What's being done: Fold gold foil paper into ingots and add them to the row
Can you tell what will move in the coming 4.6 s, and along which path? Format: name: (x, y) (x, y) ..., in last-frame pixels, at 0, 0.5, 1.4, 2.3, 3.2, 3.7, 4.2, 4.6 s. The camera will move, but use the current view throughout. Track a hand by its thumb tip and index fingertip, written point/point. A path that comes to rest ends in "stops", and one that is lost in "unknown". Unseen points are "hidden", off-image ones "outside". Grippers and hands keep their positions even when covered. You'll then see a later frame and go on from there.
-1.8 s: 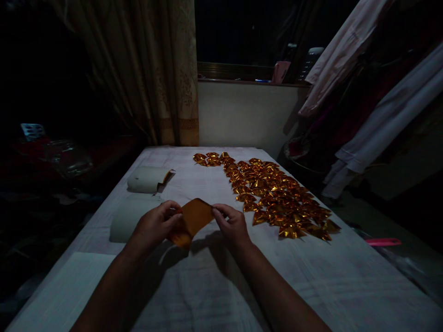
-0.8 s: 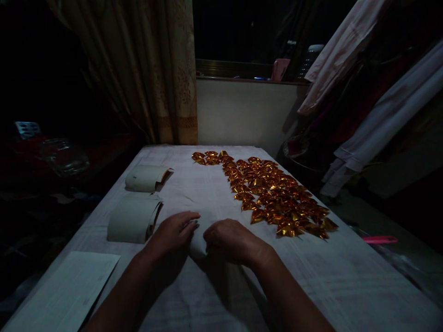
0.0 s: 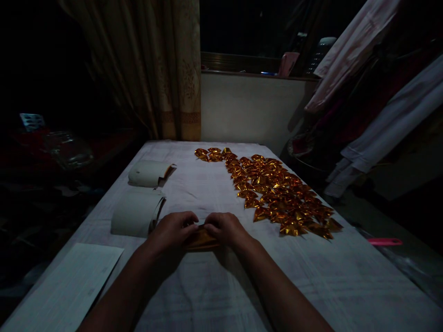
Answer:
gold foil paper sheet: (201, 238) (204, 234) (206, 233) (204, 227) (206, 232) (205, 233) (207, 231) (210, 223)
left hand: (197, 226)/(198, 227) (197, 226)/(196, 225) (200, 221)/(204, 217) (201, 219)/(196, 224) (202, 220)/(197, 226) (203, 219)/(196, 227) (203, 220)/(201, 225) (200, 218)/(198, 219)
right hand: (207, 227)/(203, 227) (214, 228)/(210, 219) (211, 217)/(211, 221) (212, 212)/(211, 212) (210, 214)/(209, 218) (211, 214)/(209, 219) (212, 212)/(211, 218) (219, 207)/(220, 213)

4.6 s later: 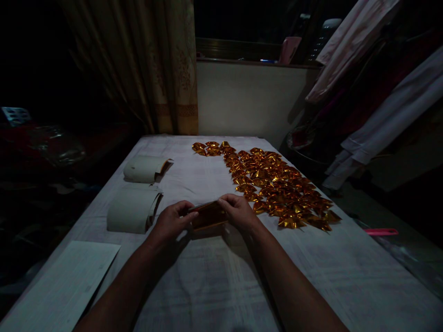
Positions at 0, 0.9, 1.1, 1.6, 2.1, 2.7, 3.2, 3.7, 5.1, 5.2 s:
left hand: (197, 213)/(196, 214) (197, 217)/(199, 208) (197, 218)/(202, 213) (205, 222)/(204, 220) (202, 219)/(202, 218) (206, 228)/(203, 218) (205, 230)/(202, 218) (215, 230)/(203, 216) (192, 231)/(196, 216) (192, 231)/(195, 215)
right hand: (216, 202)/(217, 208) (219, 211)/(220, 216) (220, 212)/(221, 215) (218, 218)/(216, 221) (209, 218)/(215, 216) (210, 232)/(214, 217) (224, 229)/(217, 216) (221, 224)/(216, 210) (199, 256)/(199, 230) (196, 260)/(197, 232)

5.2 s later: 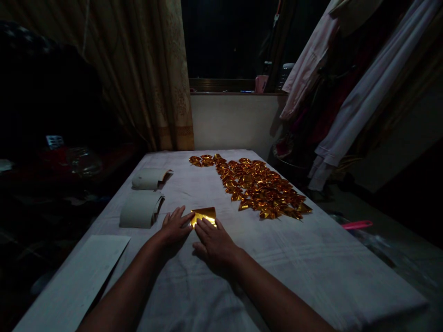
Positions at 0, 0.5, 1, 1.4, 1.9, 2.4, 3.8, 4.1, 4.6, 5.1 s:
left hand: (189, 227)/(192, 215) (204, 224)/(209, 215) (201, 224)/(203, 212) (197, 224)/(200, 212) (189, 225)/(195, 213) (198, 229)/(201, 224) (196, 223)/(195, 227) (195, 221)/(194, 225) (195, 221)/(192, 228) (195, 222)/(191, 229)
right hand: (192, 245)/(193, 225) (209, 242)/(211, 222) (208, 236)/(210, 222) (206, 225)/(205, 212) (213, 225)/(211, 212) (210, 229)/(211, 212) (217, 222)/(215, 224) (217, 221)/(217, 224) stops

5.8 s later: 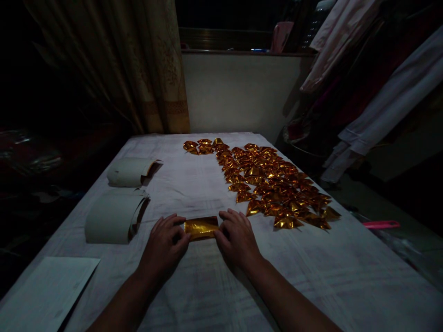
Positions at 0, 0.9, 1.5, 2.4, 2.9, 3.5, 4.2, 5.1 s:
left hand: (187, 233)/(182, 242) (188, 232)/(183, 242) (201, 243)/(207, 236) (200, 261)/(204, 239) (188, 256)/(194, 241) (187, 255)/(193, 240) (200, 245)/(206, 235) (185, 240)/(185, 241)
right hand: (218, 231)/(218, 235) (218, 231)/(218, 235) (218, 231)/(217, 234) (218, 230)/(218, 234) (205, 242)/(199, 227) (213, 257)/(214, 230) (213, 257)/(213, 230) (215, 224)/(211, 215)

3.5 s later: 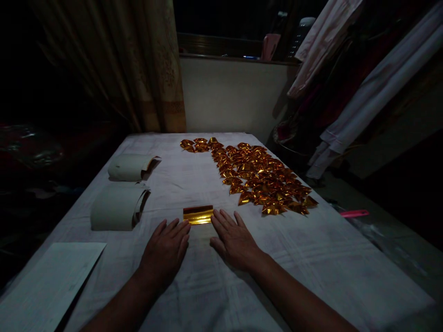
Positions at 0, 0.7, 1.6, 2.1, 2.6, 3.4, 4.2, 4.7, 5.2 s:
gold foil paper sheet: (198, 215) (202, 215) (196, 215) (194, 219) (193, 224) (203, 216) (202, 226) stops
left hand: (186, 237)/(191, 226) (198, 229)/(203, 221) (184, 225)/(184, 227) (181, 222)/(180, 222) (186, 206)/(182, 206) (198, 207)/(197, 201) (192, 237)/(200, 232) (191, 245)/(194, 245) (193, 240)/(188, 246)
right hand: (209, 239)/(210, 218) (209, 239)/(209, 217) (211, 212)/(208, 205) (210, 216)/(204, 215) (211, 212)/(204, 212) (207, 212)/(206, 213) (210, 233)/(206, 233) (215, 240)/(211, 238) (214, 232)/(215, 232)

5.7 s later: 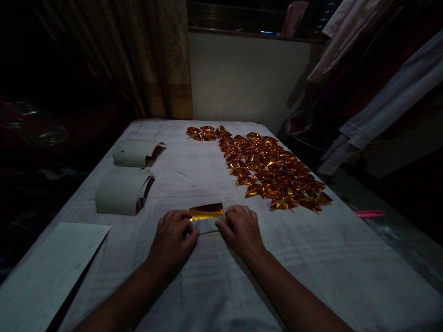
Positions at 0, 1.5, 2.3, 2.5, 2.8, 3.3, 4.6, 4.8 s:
left hand: (195, 229)/(191, 236) (209, 253)/(213, 224) (193, 255)/(199, 231) (193, 243)/(199, 233) (199, 232)/(202, 222) (200, 215)/(198, 220) (201, 208)/(201, 198) (198, 210)/(202, 205)
right hand: (218, 220)/(225, 225) (211, 251)/(208, 223) (205, 256)/(202, 227) (220, 244)/(214, 222) (229, 210)/(221, 199) (226, 214)/(217, 203) (224, 217)/(215, 206) (223, 221)/(216, 218)

